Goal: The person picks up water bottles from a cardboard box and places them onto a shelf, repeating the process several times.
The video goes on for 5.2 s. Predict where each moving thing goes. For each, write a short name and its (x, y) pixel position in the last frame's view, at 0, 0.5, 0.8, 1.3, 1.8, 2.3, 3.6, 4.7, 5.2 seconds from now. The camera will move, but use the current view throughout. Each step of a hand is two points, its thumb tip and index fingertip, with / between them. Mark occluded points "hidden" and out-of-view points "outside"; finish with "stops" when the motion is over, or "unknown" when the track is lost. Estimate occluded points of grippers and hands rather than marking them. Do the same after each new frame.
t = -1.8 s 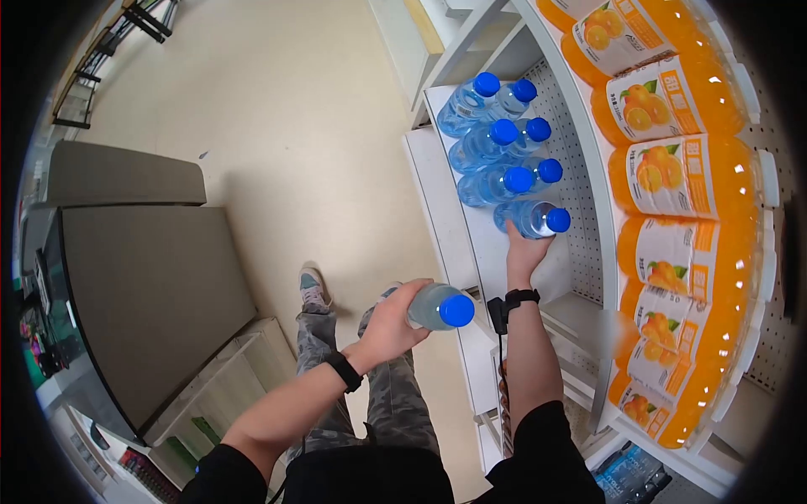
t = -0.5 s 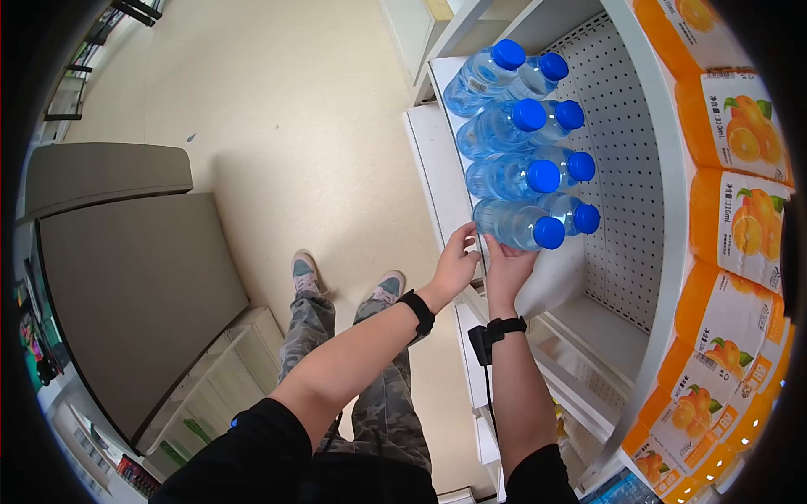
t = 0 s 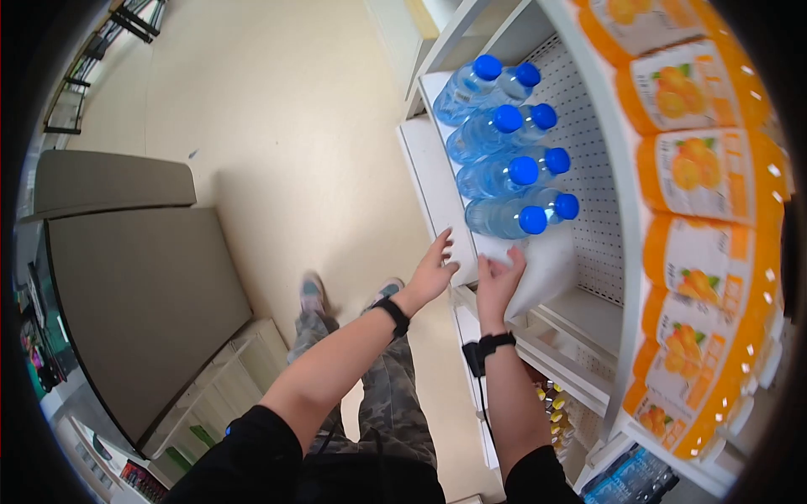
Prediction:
left hand: (455, 266)/(449, 233) (289, 396)/(288, 376) (269, 482)/(260, 469) outside outside outside outside (153, 488)/(154, 487) (154, 486)/(156, 485)
right hand: (481, 260)/(513, 249) (455, 439)/(473, 429) (441, 451)/(454, 440) (348, 493)/(342, 487) outside outside (154, 500)/(150, 498) (149, 486)/(146, 485) (151, 483)/(148, 481)

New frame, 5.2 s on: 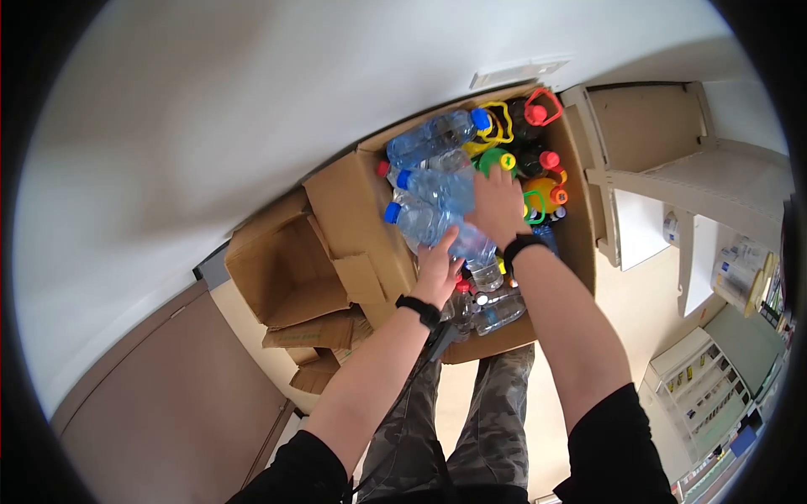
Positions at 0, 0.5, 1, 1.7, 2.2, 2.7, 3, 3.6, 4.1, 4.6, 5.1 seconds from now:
blue-capped water bottle: (444, 190) (491, 414) outside outside outside outside outside outside outside (649, 494) (653, 482)
blue-capped water bottle: (434, 228) (457, 396) outside outside outside outside outside outside outside (652, 496) (656, 484)
left hand: (454, 230)/(445, 228) (465, 455)/(465, 411) outside outside outside outside outside outside outside (650, 497)/(654, 494) (654, 484)/(657, 482)
right hand: (472, 214)/(480, 185) (475, 443)/(520, 422) outside outside outside outside outside outside outside (649, 492)/(649, 494) (653, 480)/(652, 482)

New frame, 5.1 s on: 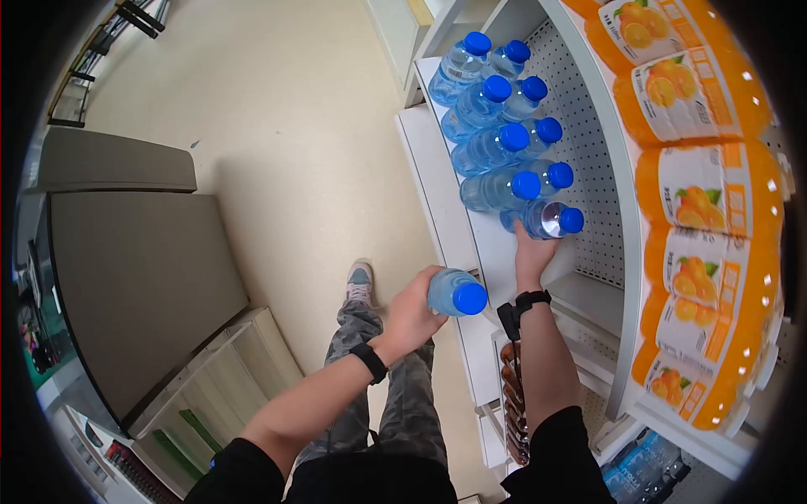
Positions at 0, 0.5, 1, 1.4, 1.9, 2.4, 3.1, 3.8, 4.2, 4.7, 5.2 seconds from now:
blue-capped water bottle: (454, 292) (509, 240) (508, 232) (508, 232) (508, 232) (508, 232) hidden hidden hidden hidden hidden
left hand: (450, 307)/(445, 273) (504, 261)/(501, 222) (472, 244)/(471, 229) (470, 228)/(460, 200) (456, 240)/(454, 210) (335, 423)/(331, 393) outside outside outside outside outside
right hand: (517, 222)/(551, 213) (485, 261)/(501, 248) (484, 237)/(514, 232) (473, 305)/(500, 296) (476, 337)/(496, 325) (482, 436)/(506, 426) outside outside outside (171, 502)/(163, 497) (152, 497)/(147, 494)

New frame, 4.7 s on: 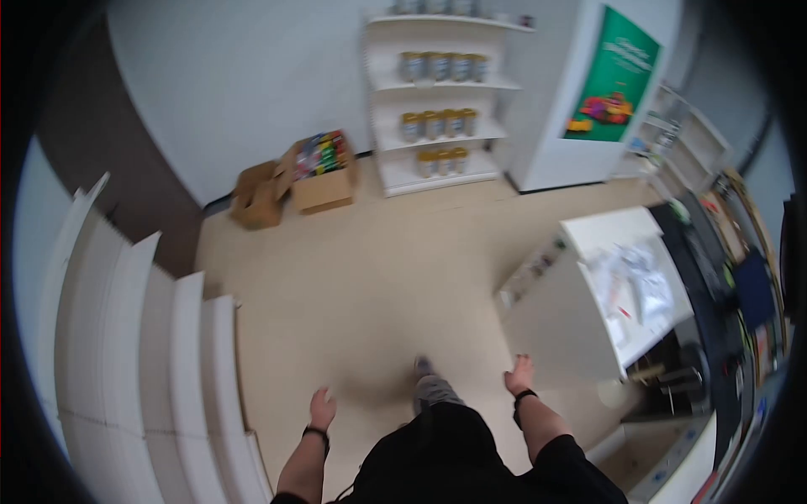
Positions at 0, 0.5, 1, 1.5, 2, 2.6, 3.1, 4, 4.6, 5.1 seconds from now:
blue-capped water bottle: hidden hidden (339, 172) (339, 172) (338, 171) (326, 154) (305, 118) (225, 253) (298, 471) outside
blue-capped water bottle: hidden (312, 144) (312, 144) (312, 144) (316, 142) (306, 144) (300, 118) (249, 241) (337, 463) outside
left hand: (333, 399)/(327, 388) (277, 274)/(272, 268) (272, 182)/(271, 178) (284, 142)/(285, 137) (312, 145)/(312, 137) (305, 144)/(306, 139) (295, 117)/(304, 112) (237, 230)/(251, 239) (315, 449)/(343, 473) outside
right hand: (507, 373)/(519, 355) (401, 218)/(403, 203) (347, 157)/(350, 150) (321, 148)/(324, 151) (342, 169)/(339, 174) (324, 152)/(328, 157) (298, 122)/(312, 119) (231, 243)/(228, 261) (296, 454)/(303, 483) outside

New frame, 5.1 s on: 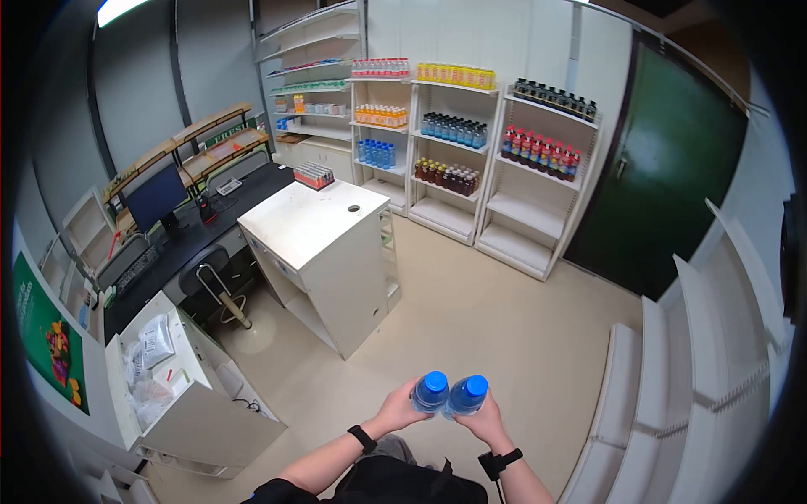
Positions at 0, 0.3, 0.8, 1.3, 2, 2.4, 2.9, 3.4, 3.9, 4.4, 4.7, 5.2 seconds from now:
blue-capped water bottle: (465, 397) (450, 270) (454, 175) (413, 138) (396, 144) (397, 153) stops
blue-capped water bottle: (429, 393) (424, 257) (437, 165) (403, 135) (386, 140) (388, 153) (391, 154) stops
left hand: (433, 415)/(427, 383) (430, 284)/(423, 264) (441, 185)/(434, 175) (408, 149)/(399, 145) (390, 151)/(385, 146) (393, 161)/(388, 158) (394, 162)/(388, 163) (385, 160)/(385, 165) (386, 160)/(386, 166) (387, 161)/(387, 167) (386, 168)/(384, 174) (380, 184)/(375, 188)
right hand: (452, 415)/(469, 388) (445, 288)/(454, 269) (451, 187)/(456, 178) (414, 146)/(414, 141) (395, 150)/(398, 147) (396, 158)/(400, 156) (400, 155)/(401, 158) (394, 165)/(397, 164) (399, 164)/(402, 163) (401, 165)/(403, 163) (409, 170)/(412, 169) (439, 176)/(441, 173)

